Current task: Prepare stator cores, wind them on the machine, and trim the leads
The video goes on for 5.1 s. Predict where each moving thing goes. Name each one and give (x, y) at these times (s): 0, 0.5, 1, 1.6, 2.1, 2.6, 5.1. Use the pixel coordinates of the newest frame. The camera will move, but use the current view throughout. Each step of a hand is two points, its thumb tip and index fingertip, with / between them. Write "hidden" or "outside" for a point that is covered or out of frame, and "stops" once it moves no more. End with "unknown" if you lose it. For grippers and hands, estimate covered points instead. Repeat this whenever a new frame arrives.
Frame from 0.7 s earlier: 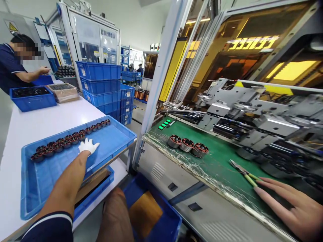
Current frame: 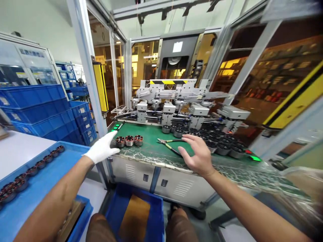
green-handled wire cutters: (170, 145) (170, 145) (170, 145) (170, 145) (170, 145) (174, 188) (170, 147)
copper-wound stator: (120, 142) (129, 185) (146, 228) (138, 209) (123, 208) (116, 202) hidden
left hand: (118, 148)/(116, 131) (134, 189)/(136, 173) (150, 240)/(147, 210) (143, 217)/(139, 195) (128, 214)/(122, 197) (120, 208)/(113, 190) (58, 178)/(50, 178)
right hand: (179, 147)/(181, 140) (149, 186)/(152, 177) (175, 231)/(172, 230) (164, 214)/(162, 219) (169, 155)/(170, 141) (183, 194)/(171, 177) (171, 155)/(171, 148)

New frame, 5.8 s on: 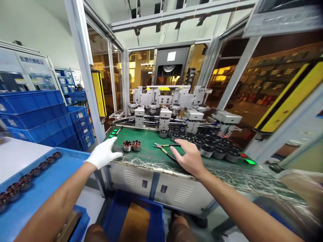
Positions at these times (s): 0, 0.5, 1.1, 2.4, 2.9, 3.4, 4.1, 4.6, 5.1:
green-handled wire cutters: (166, 149) (166, 149) (166, 149) (166, 149) (171, 162) outside outside (160, 232) (167, 153)
copper-wound stator: (127, 146) (131, 191) outside (117, 211) (109, 207) (122, 217) (128, 233) (107, 206) (37, 188)
left hand: (121, 153)/(116, 137) (134, 191)/(138, 180) outside/(156, 233) (121, 213)/(116, 194) (113, 213)/(106, 193) (125, 225)/(119, 201) outside/(127, 216) (109, 205)/(106, 188) (59, 179)/(55, 177)
right hand: (170, 148)/(172, 142) (163, 171)/(163, 168) outside/(155, 238) (160, 178)/(160, 176) (174, 175)/(171, 159) outside/(145, 230) outside/(142, 229) outside/(152, 213) (170, 159)/(171, 153)

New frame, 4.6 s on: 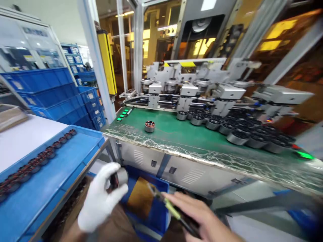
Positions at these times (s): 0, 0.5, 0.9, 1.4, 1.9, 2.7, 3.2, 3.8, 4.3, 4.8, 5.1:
green-handled wire cutters: (172, 208) (183, 134) (183, 135) (185, 131) (193, 132) (223, 135) (223, 135) (223, 135) (223, 135) (197, 168) (188, 229)
copper-wound stator: (118, 179) (57, 157) hidden hidden hidden hidden hidden hidden hidden hidden hidden
copper-wound stator: (150, 126) (150, 126) (150, 126) (150, 126) (144, 123) (161, 191) (163, 207) (152, 192) (137, 192) (133, 188) (140, 192)
left hand: (120, 178)/(116, 163) (74, 151)/(71, 150) (73, 153)/(68, 152) (123, 127)/(119, 115) (148, 129)/(149, 121) (161, 188)/(172, 176) (163, 217)/(169, 195) (160, 201)/(152, 173) (141, 199)/(135, 178) (136, 194)/(131, 174) (143, 199)/(141, 179)
right hand: (189, 221)/(165, 191) (186, 141)/(187, 134) (187, 142)/(187, 136) (186, 136)/(184, 131) unknown

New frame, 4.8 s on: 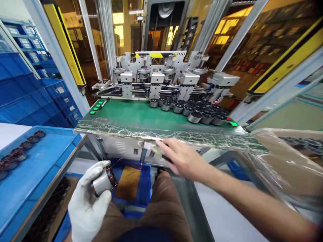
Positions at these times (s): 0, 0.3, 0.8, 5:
green-handled wire cutters: (154, 149) (146, 202) (142, 200) hidden
copper-wound stator: (104, 182) (111, 183) (114, 192) hidden
left hand: (107, 186)/(99, 169) (114, 188)/(108, 171) (117, 198)/(112, 181) outside
right hand: (166, 159)/(155, 144) (155, 220)/(135, 187) (152, 218)/(131, 190) unknown

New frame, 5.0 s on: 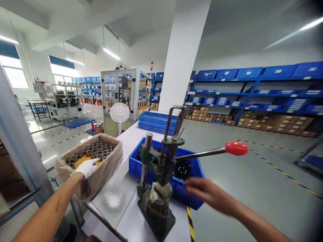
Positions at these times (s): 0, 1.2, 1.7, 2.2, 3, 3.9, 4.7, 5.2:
bare steel stator core: hidden hidden hidden (106, 210) outside outside hidden hidden
black plastic insulator cap: hidden hidden hidden (202, 170) outside outside (123, 240) hidden
right hand: (183, 188)/(180, 191) (171, 176)/(171, 175) (169, 172)/(171, 172) (200, 169)/(195, 167) outside outside/(114, 229) outside/(114, 227) outside

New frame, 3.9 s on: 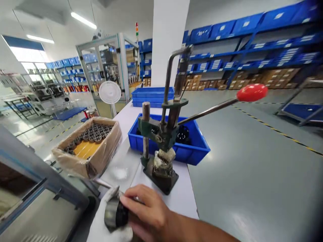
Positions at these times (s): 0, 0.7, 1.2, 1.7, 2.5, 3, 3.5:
bare steel stator core: (113, 214) hidden hidden hidden (121, 196) (125, 206) (119, 226)
black plastic insulator cap: (122, 214) (131, 207) hidden hidden (117, 196) (120, 205) (111, 227)
black plastic insulator cap: hidden hidden hidden hidden hidden (161, 198) (129, 228)
right hand: (128, 222)/(121, 200) outside/(120, 198) (127, 221)/(120, 214) (140, 204)/(135, 175) (172, 127)/(175, 127) (164, 214)/(165, 189) outside/(129, 214)

